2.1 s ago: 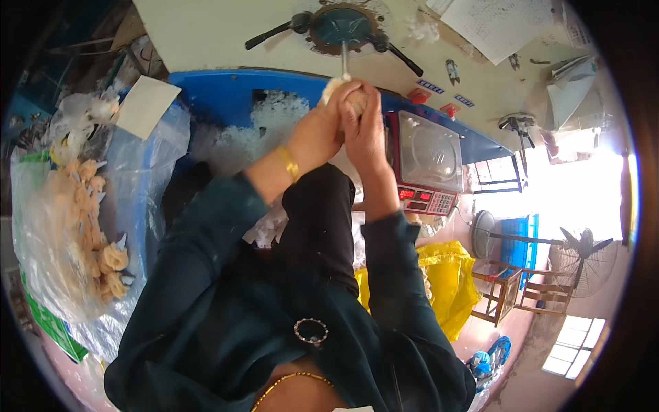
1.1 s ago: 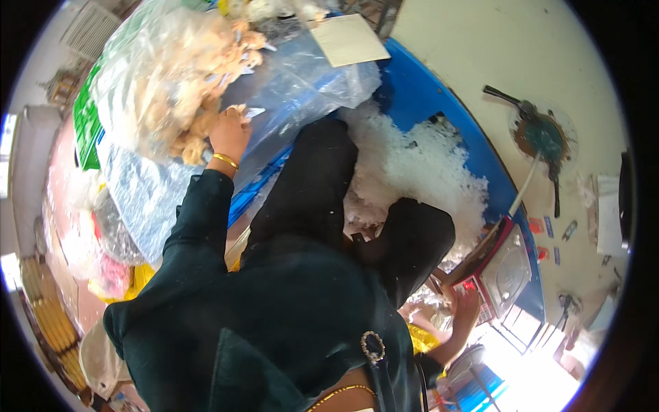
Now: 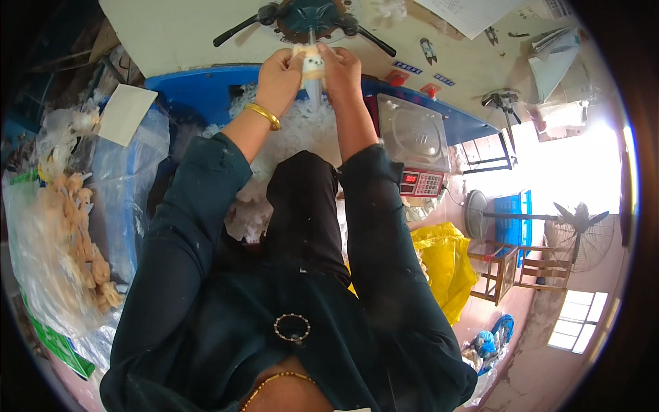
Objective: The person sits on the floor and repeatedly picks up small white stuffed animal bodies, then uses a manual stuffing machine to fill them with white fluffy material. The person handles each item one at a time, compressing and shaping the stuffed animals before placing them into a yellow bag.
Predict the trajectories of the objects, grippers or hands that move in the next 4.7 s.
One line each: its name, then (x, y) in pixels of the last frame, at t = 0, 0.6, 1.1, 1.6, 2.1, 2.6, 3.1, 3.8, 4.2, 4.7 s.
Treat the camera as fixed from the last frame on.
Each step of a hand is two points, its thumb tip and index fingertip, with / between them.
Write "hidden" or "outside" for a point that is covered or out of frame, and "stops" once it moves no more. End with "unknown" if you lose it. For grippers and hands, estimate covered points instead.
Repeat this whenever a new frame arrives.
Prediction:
cream plush toy with blue cone: (312, 68) (323, 107) (331, 100) (314, 103) (317, 118) hidden hidden hidden hidden hidden
cream plush toy with blue cone: hidden hidden hidden hidden hidden (107, 291) (212, 182) (311, 66) (322, 95) (306, 108)
left hand: (302, 58)/(301, 67) (332, 125)/(327, 79) (332, 127)/(337, 85) (315, 124)/(323, 82) (325, 144)/(335, 92) (121, 275)/(110, 282) (200, 193)/(194, 186) (308, 53)/(310, 54) (333, 116)/(329, 78) (313, 129)/(312, 84)
right hand: (319, 45)/(319, 55) (333, 84)/(327, 90) (355, 85)/(337, 87) (302, 109)/(328, 81) (325, 124)/(344, 93) (424, 215)/(433, 205) (240, 183)/(238, 176) (324, 50)/(322, 55) (331, 83)/(330, 86) (327, 87)/(326, 87)

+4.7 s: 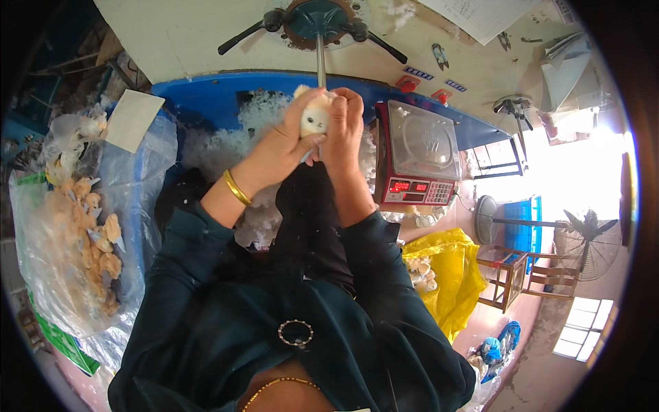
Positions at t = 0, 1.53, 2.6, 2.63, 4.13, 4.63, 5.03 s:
cream plush toy with blue cone: (314, 117) (407, 180) hidden hidden hidden hidden hidden
cream plush toy with blue cone: (113, 230) (113, 230) (309, 145) (315, 131) (326, 119) (324, 92) (327, 107)
left hand: (322, 140)/(320, 92) (203, 172)/(188, 152) (296, 127)/(302, 126) (301, 115)/(306, 116) (331, 141)/(336, 99) (322, 118)/(340, 88) (329, 134)/(332, 82)
right hand: (336, 96)/(335, 95) (398, 196)/(410, 173) (323, 131)/(327, 139) (327, 119)/(330, 128) (320, 122)/(345, 94) (312, 111)/(339, 77) (331, 95)/(331, 83)

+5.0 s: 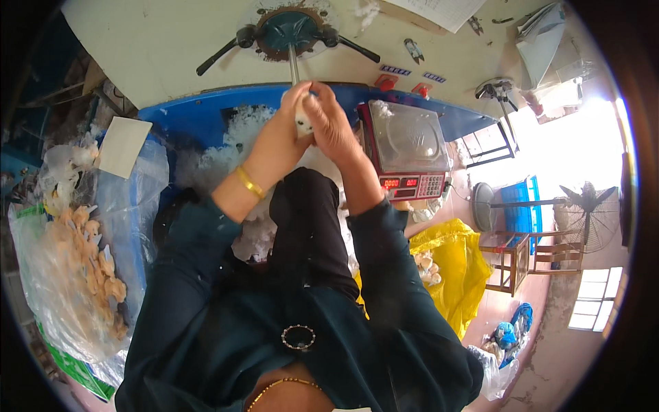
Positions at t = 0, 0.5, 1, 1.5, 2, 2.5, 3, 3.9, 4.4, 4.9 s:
cream plush toy with blue cone: (305, 113) (310, 140) (415, 148) (411, 141) hidden hidden hidden hidden hidden hidden
cream plush toy with blue cone: hidden hidden hidden (106, 219) (248, 185) (283, 179) (296, 90) (288, 125) (306, 133) (307, 106)
left hand: (310, 139)/(307, 89) (314, 165)/(306, 111) (110, 235)/(95, 235) (112, 213)/(103, 214) (235, 170)/(247, 168) (273, 182)/(277, 169) (286, 81)/(290, 87) (295, 142)/(290, 99) (311, 151)/(316, 111) (310, 126)/(316, 92)
right hand: (306, 101)/(307, 89) (285, 161)/(313, 113) (408, 145)/(432, 142) (420, 130)/(443, 132) (428, 191)/(439, 181) (297, 179)/(294, 175) (305, 74)/(303, 83) (312, 102)/(307, 104) (293, 142)/(317, 99) (293, 130)/(316, 85)

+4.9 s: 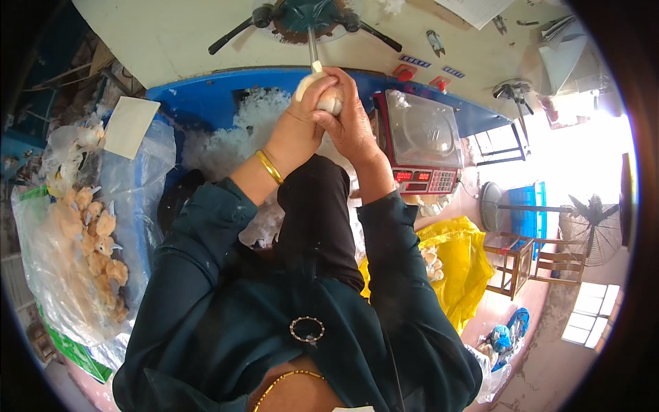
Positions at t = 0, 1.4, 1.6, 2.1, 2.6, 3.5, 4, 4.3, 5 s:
cream plush toy with blue cone: (116, 272) (213, 178) (245, 179) (284, 184) (308, 163) (308, 95) (300, 119) (325, 107) (286, 100)
left hand: (324, 116)/(332, 82) (222, 183)/(220, 161) (250, 172)/(249, 150) (294, 172)/(298, 165) (305, 141)/(317, 139) (318, 99)/(302, 76) (315, 132)/(314, 91) (338, 135)/(343, 91) (321, 127)/(329, 87)
right hand: (306, 119)/(332, 74) (236, 183)/(236, 160) (269, 152)/(270, 154) (311, 160)/(311, 155) (335, 138)/(329, 149) (326, 76)/(324, 87) (327, 93)/(324, 88) (353, 91)/(336, 88) (305, 113)/(328, 79)

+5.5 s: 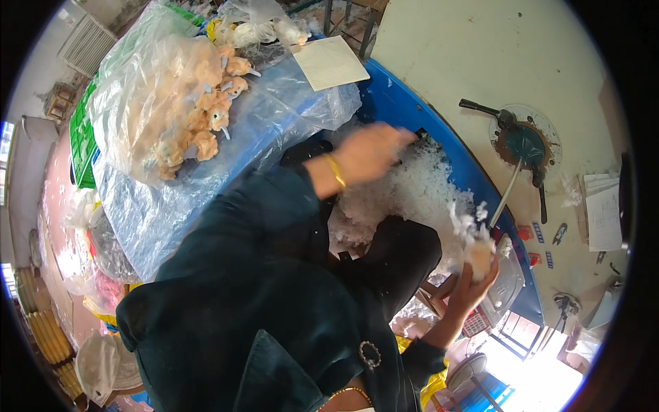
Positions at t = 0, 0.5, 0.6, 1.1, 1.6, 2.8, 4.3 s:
cream plush toy with blue cone: hidden (299, 99) (347, 125) (444, 235) (488, 195) (486, 213) hidden
left hand: (387, 160)/(403, 137) (294, 97)/(290, 95) (341, 118)/(340, 116) (446, 215)/(449, 219) (493, 185)/(490, 179) (478, 228)/(503, 210) (317, 138)/(306, 128)
right hand: (467, 266)/(492, 255) (433, 283)/(439, 277) (422, 247)/(428, 237) (463, 231)/(460, 229) (503, 190)/(497, 195) (469, 208)/(504, 205) (427, 257)/(436, 247)

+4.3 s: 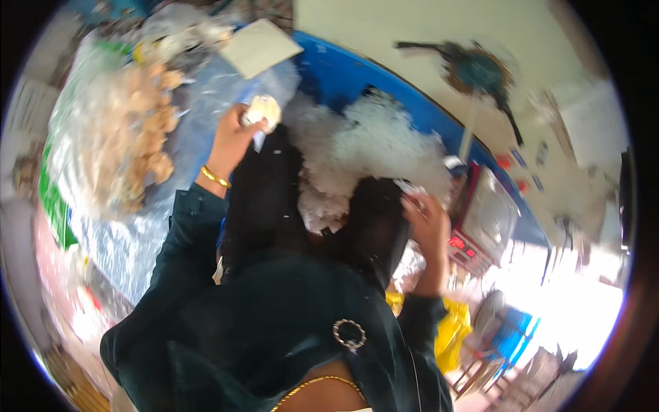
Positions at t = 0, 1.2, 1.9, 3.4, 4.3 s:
cream plush toy with blue cone: (263, 114) (442, 142) (454, 150) (450, 153) hidden
cream plush toy with blue cone: hidden (174, 171) (174, 171) (174, 171) (198, 103)
left hand: (261, 125)/(249, 119) (438, 116)/(435, 116) (461, 166)/(471, 134) (440, 173)/(470, 141) (203, 111)/(195, 106)
right hand: (407, 210)/(413, 197) (458, 144)/(456, 150) (470, 139)/(467, 141) (432, 160)/(469, 138) (427, 241)/(431, 229)

